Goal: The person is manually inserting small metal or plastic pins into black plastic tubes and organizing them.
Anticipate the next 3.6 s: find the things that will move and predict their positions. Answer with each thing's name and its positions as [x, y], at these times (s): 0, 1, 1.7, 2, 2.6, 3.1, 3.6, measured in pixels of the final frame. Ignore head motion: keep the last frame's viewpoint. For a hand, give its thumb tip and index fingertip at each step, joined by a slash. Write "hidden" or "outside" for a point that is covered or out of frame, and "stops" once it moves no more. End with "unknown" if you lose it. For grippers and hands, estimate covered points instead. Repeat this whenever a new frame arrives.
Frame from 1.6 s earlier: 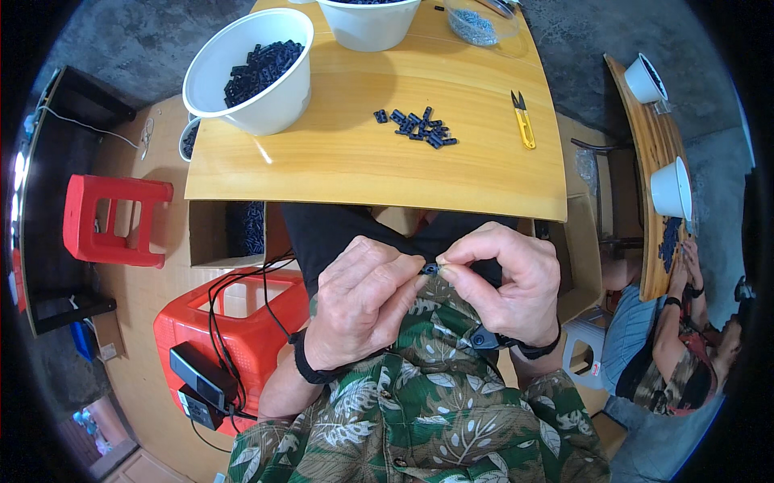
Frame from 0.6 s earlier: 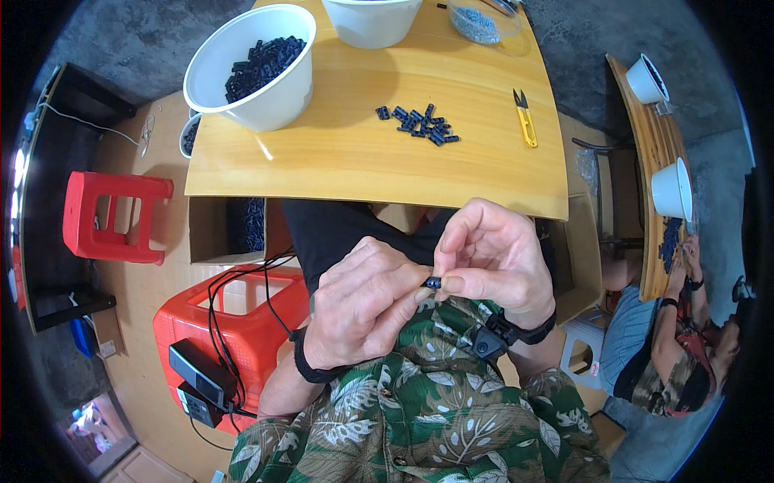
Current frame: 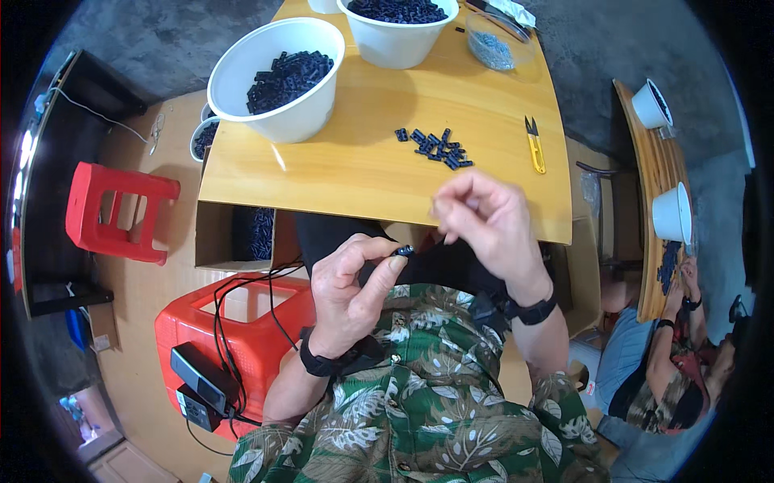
black plastic tube: [403, 251] [403, 241] [434, 287] [433, 291] [430, 291] [433, 290] [435, 295]
small black plastic insert: [399, 135] [399, 134] [456, 271] [460, 278] [456, 290] [455, 289] [477, 278]
left hand: [396, 259]/[396, 250] [398, 250]/[396, 241] [427, 294]/[425, 284] [428, 299]/[426, 286] [427, 298]/[420, 288] [428, 296]/[426, 287] [430, 300]/[426, 288]
right hand: [439, 206]/[437, 204] [402, 136]/[402, 134] [456, 273]/[454, 259] [464, 280]/[459, 265] [461, 293]/[457, 283] [460, 293]/[458, 286] [473, 286]/[472, 273]

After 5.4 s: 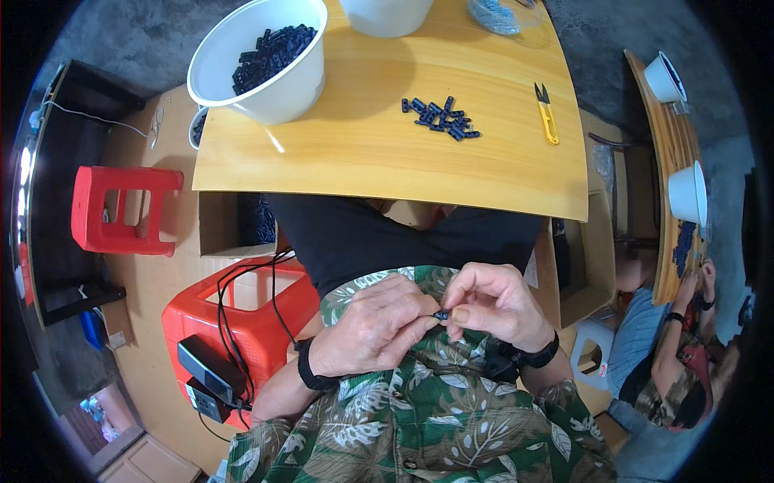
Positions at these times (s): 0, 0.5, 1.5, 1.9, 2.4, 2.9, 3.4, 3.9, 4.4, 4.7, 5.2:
black plastic tube: [440, 315] [437, 318] [427, 314] [422, 295] [412, 263] [407, 259] [405, 255] [422, 275] [430, 287] stops
small black plastic insert: [422, 123] [422, 123] [422, 123] [422, 123] [422, 120] [427, 132] [427, 129] [451, 255] [453, 283] stops
left hand: [435, 322]/[434, 313] [429, 325]/[429, 313] [423, 319]/[421, 308] [419, 305]/[417, 293] [408, 272]/[403, 260] [405, 268]/[399, 256] [400, 264]/[395, 253] [420, 284]/[415, 270] [426, 295]/[426, 281] stops
right hand: [451, 311]/[452, 308] [442, 308]/[445, 309] [438, 322]/[441, 316] [458, 241]/[460, 239] [436, 124]/[434, 119] [441, 136]/[438, 129] [435, 140]/[437, 132] [464, 252]/[450, 246] [468, 275]/[461, 278] stops

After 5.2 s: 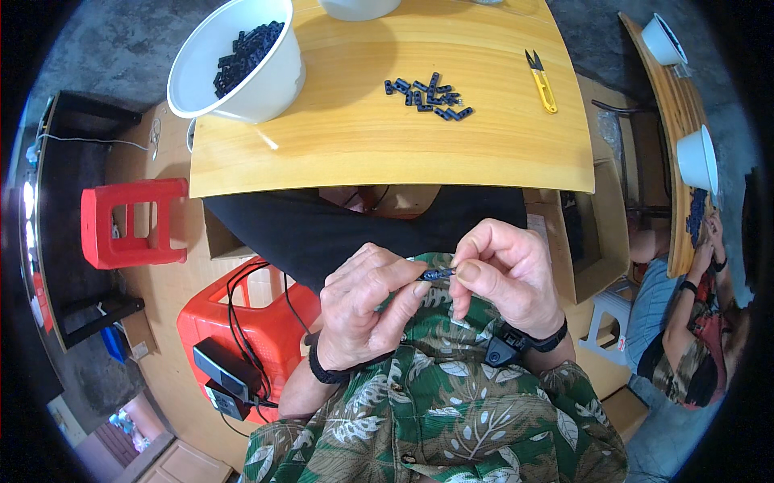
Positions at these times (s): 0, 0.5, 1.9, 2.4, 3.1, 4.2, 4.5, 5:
black plastic tube: [431, 275] [430, 275] [430, 240] [431, 229] [438, 224] [430, 185] [432, 197] hidden
small black plastic insert: [446, 273] [444, 274] [439, 236] [436, 225] hidden hidden hidden hidden
left hand: [427, 283]/[422, 270] [425, 283]/[424, 267] [429, 251]/[429, 231] [428, 242]/[422, 224] [427, 237]/[426, 218] [423, 193]/[423, 174] [425, 206]/[424, 187] [427, 237]/[427, 215]
right hand: [461, 265]/[458, 267] [458, 268]/[457, 270] [452, 226]/[451, 234] [449, 214]/[445, 222] [453, 211]/[449, 218] [437, 172]/[437, 178] [443, 184]/[430, 192] [427, 236]/[412, 230]

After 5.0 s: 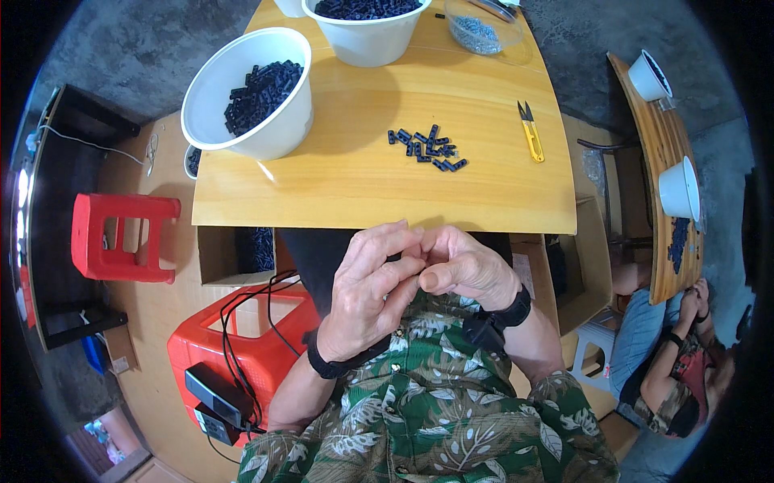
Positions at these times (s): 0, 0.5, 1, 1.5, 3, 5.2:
black plastic tube: [392, 136] [392, 136] [392, 136] [392, 136] [392, 136] [421, 290]
left hand: [422, 279]/[423, 259] [426, 287]/[426, 268] [423, 290]/[423, 274] [417, 299]/[418, 283] [232, 301]/[249, 289] [403, 294]/[420, 282]
right hand: [423, 278]/[408, 272] [418, 288]/[399, 265] [428, 289]/[399, 273] [419, 302]/[384, 278] [478, 186]/[475, 192] [431, 279]/[417, 277]

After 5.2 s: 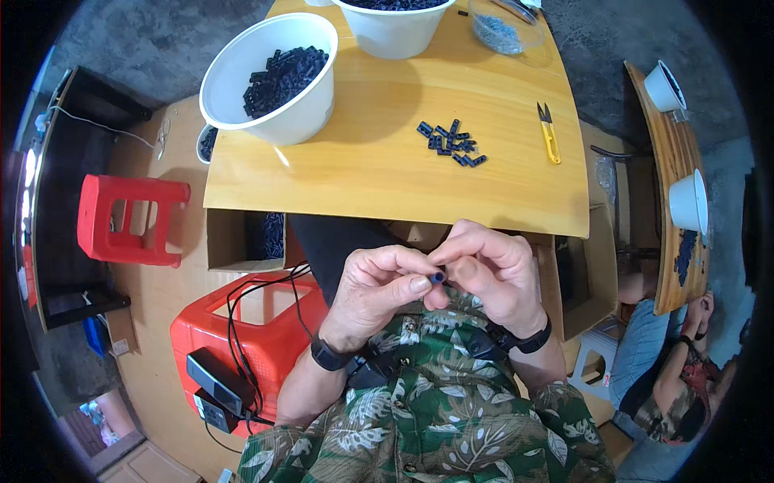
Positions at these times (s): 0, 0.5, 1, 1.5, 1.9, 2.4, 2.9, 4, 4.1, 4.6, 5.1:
black plastic tube: [437, 278] [440, 274] [431, 261] [422, 251] stops
left hand: [420, 280]/[437, 269] [423, 282]/[433, 268] [430, 273]/[429, 255] [419, 261]/[419, 248] [413, 259]/[415, 249] [422, 256]/[419, 246] [421, 257]/[418, 247] stops
right hand: [449, 266]/[435, 264] [442, 278]/[441, 266] [444, 259]/[446, 253] [482, 192]/[484, 184] [480, 166]/[487, 155] [469, 161]/[475, 151] [477, 141]/[483, 143] [500, 150]/[499, 151] [501, 149]/[500, 150] [509, 152]/[507, 147] [498, 160]/[501, 155]

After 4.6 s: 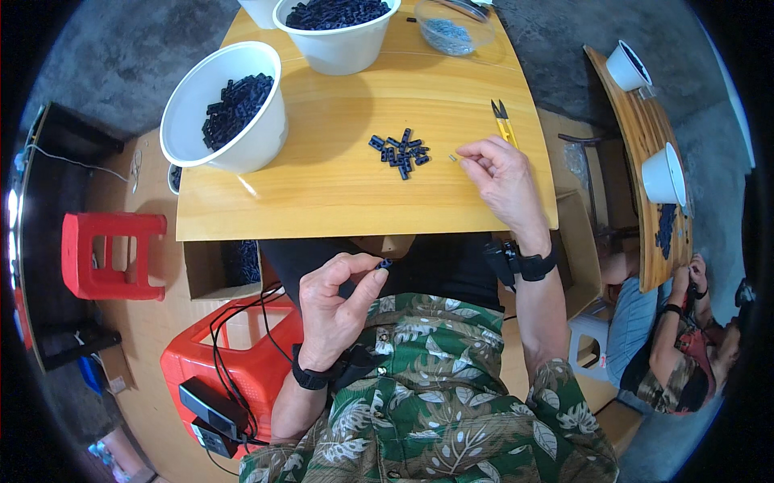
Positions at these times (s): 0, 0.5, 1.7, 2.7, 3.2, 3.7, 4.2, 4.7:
black plastic tube: [383, 263] [383, 267] [415, 311] [414, 317] [380, 261] [366, 251] [397, 220] [405, 207]
tiny metal spring pin: [452, 157] hidden [427, 308] hidden hidden hidden hidden hidden
left hand: [381, 274]/[379, 264] [381, 279]/[377, 269] [411, 321]/[406, 309] [414, 323]/[407, 311] [375, 270]/[373, 260] [364, 260]/[363, 248] [395, 229]/[391, 217] [403, 215]/[400, 205]
right hand: [466, 159]/[464, 154] [455, 169]/[457, 163] [437, 308]/[443, 279] [423, 311]/[420, 276] [445, 196]/[445, 193] [440, 159]/[438, 150] [434, 163]/[432, 154] [447, 172]/[450, 164]

